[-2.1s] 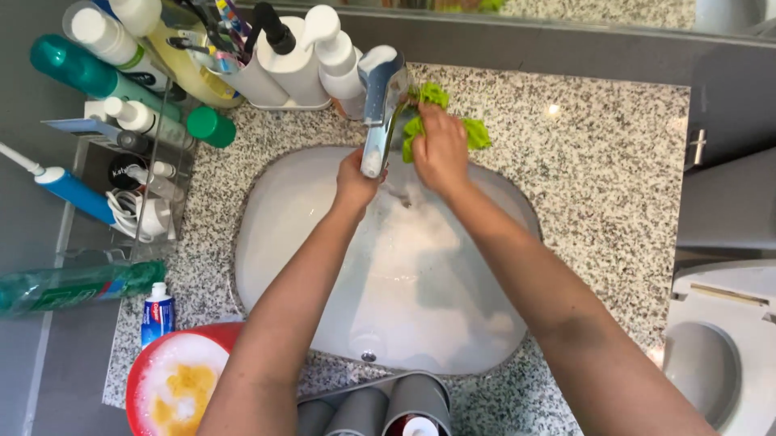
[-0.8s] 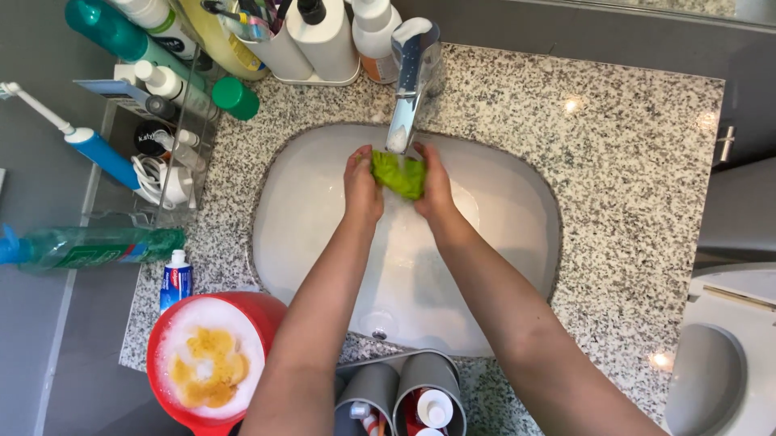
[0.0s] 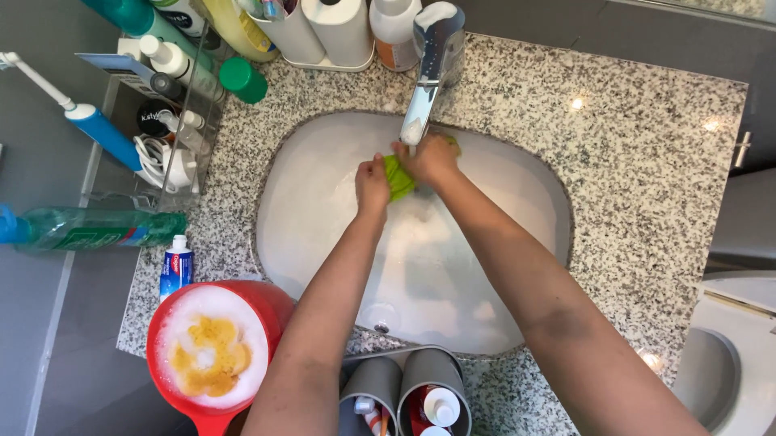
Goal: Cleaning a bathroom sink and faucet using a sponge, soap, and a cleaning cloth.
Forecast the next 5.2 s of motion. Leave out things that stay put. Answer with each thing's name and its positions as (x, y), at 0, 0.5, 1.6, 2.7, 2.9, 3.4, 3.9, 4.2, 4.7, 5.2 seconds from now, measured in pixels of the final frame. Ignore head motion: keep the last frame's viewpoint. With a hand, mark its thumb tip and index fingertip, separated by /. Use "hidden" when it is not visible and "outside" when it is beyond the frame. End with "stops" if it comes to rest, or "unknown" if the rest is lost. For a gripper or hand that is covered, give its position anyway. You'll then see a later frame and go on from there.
lime green cleaning cloth: (400, 176) hidden (416, 157) hidden hidden (579, 255) (672, 321) (689, 323) (603, 337) (644, 178)
left hand: (379, 152)/(386, 165) (394, 144)/(411, 149) (408, 174)/(399, 151) (438, 284)/(434, 281) (448, 283)/(446, 281) (560, 249)/(556, 233) (658, 305)/(681, 279) (641, 293)/(642, 290) (548, 326)/(565, 314) (563, 254)/(572, 236)
right hand: (395, 148)/(410, 145) (385, 151)/(390, 152) (435, 134)/(425, 133) (395, 239)/(385, 249) (420, 225)/(405, 225) (631, 231)/(605, 213) (722, 321)/(712, 310) (763, 371)/outside (579, 350)/(631, 341) (607, 177)/(683, 160)

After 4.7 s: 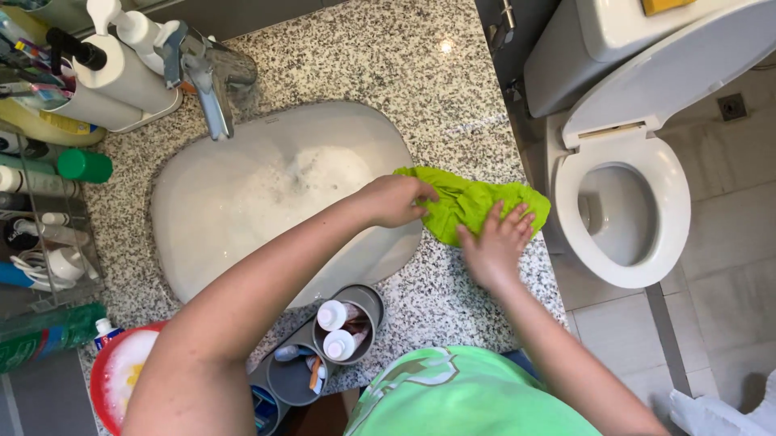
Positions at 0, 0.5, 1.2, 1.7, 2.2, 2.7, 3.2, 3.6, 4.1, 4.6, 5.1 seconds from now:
lime green cleaning cloth: (473, 203) (437, 67) (458, 140) (396, 5) (288, 61) (339, 59) (250, 93) (267, 105) (160, 68) (179, 55) (182, 54)
chrome faucet lever handle: (173, 53) (173, 53) (173, 53) (173, 53) (173, 53) (173, 53) (173, 53) (173, 53) (184, 63) (193, 71) (186, 71)
left hand: (423, 217)/(435, 202) (399, 155)/(403, 139) (424, 129)/(425, 123) (334, 126)/(333, 126) (293, 147)/(292, 152) (271, 140)/(275, 147) (252, 138)/(262, 143) (240, 151)/(219, 129) (241, 121)/(213, 102) (233, 120)/(208, 98) (235, 119)/(225, 113)
right hand: (465, 225)/(502, 196) (411, 82)/(455, 39) (436, 124)/(492, 87) outside (286, 89)/(277, 37) (324, 97)/(343, 54) (255, 139)/(231, 119) (284, 112)/(263, 98) (157, 92)/(139, 65) (158, 42)/(154, 46) (172, 35)/(157, 27)

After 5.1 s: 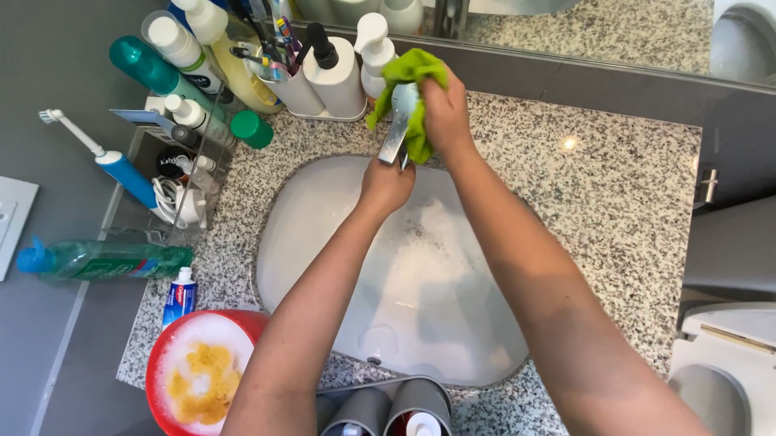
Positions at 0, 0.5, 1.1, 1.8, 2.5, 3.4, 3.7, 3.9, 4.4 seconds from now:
lime green cleaning cloth: (415, 99) (438, 122) (432, 116) (413, 197) (402, 210) (431, 199) (427, 204) (421, 189) (402, 209)
left hand: (412, 164)/(404, 152) (409, 168)/(401, 153) (413, 168)/(400, 159) (408, 196)/(388, 136) (432, 135)/(428, 82) (432, 180)/(423, 173) (413, 179)/(417, 166) (405, 175)/(421, 179) (383, 177)/(377, 193)
right hand: (419, 82)/(409, 68) (434, 142)/(436, 119) (431, 79)/(413, 90) (415, 217)/(401, 180) (378, 192)/(382, 186) (450, 179)/(434, 173) (451, 178)/(430, 175) (404, 181)/(407, 177) (425, 179)/(426, 183)

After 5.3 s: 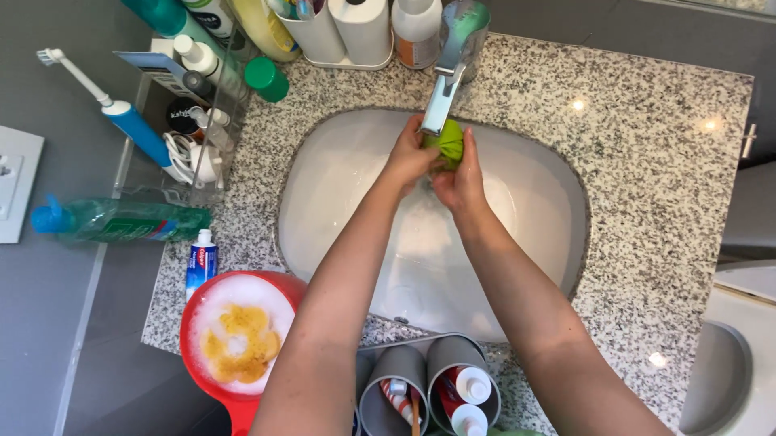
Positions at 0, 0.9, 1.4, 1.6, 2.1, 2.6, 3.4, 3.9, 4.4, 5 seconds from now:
lime green cleaning cloth: (447, 143) hidden hidden (447, 190) (463, 178) (500, 154) (449, 50) (441, 40) (444, 42) (471, 57)
chrome faucet lever handle: (460, 34) (460, 34) (460, 34) (460, 34) (460, 34) (442, 44) hidden hidden (441, 35) (441, 35)
left hand: (437, 152)/(433, 121) (463, 192)/(463, 193) (453, 237)/(451, 237) (459, 231)/(455, 233) (452, 184)/(448, 169) (475, 111)/(473, 90) (424, 114)/(416, 57) (448, 120)/(427, 69) (437, 118)/(425, 79) (426, 136)/(429, 68)
right hand: (467, 133)/(443, 128) (441, 148)/(434, 132) (415, 190)/(406, 199) (435, 175)/(422, 169) (488, 171)/(498, 162) (512, 146)/(494, 133) (428, 11)/outside (416, 91)/(429, 38) outside/(432, 7) (430, 75)/(432, 60)

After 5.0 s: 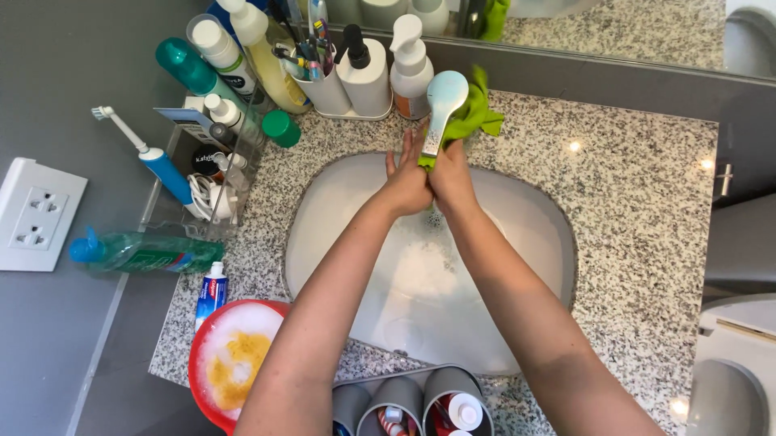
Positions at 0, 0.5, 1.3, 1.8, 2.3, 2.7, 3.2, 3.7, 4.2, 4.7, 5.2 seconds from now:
lime green cleaning cloth: (470, 115) (433, 137) (436, 203) (470, 112) (474, 114) (463, 140) (423, 199) (418, 140) (429, 149) (442, 179) (425, 165)
left hand: (432, 184)/(433, 125) (424, 189)/(424, 134) (452, 154)/(409, 94) (451, 134)/(427, 105) (455, 137)/(430, 106) (449, 140)/(423, 106) (408, 170)/(427, 181) (430, 156)/(425, 132) (442, 177)/(441, 171) (438, 152)/(426, 118) (405, 86)/(424, 56)
right hand: (434, 131)/(436, 118) (430, 115)/(421, 117) (444, 169)/(435, 171) (449, 131)/(437, 126) (461, 125)/(441, 125) (435, 156)/(425, 146) (421, 226)/(423, 207) (459, 81)/(452, 55) (447, 89)/(443, 53) stops

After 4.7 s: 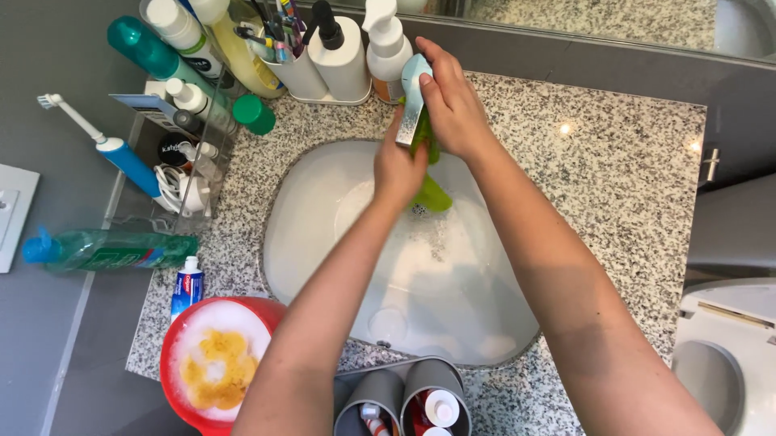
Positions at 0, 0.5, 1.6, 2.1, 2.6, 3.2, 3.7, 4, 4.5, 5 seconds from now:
lime green cleaning cloth: (427, 170) (409, 156) (413, 180) (406, 212) (475, 195) (438, 82) (421, 81) (451, 119) (526, 119) (540, 153)
left hand: (423, 141)/(410, 106) (385, 73)/(405, 40) (397, 118)/(414, 105) (389, 149)/(396, 155) (465, 173)/(468, 158) (409, 112)/(394, 81) (409, 114)/(395, 89) (408, 113)/(395, 83) (406, 114)/(394, 81) (406, 124)/(376, 79)
right hand: (426, 77)/(423, 40) (424, 78)/(421, 42) (424, 78)/(432, 35) (423, 81)/(442, 32) (496, 170)/(471, 165) (452, 70)/(433, 61) (457, 63)/(428, 58) (468, 123)/(464, 114) (520, 103)/(571, 95) (536, 149)/(565, 118)

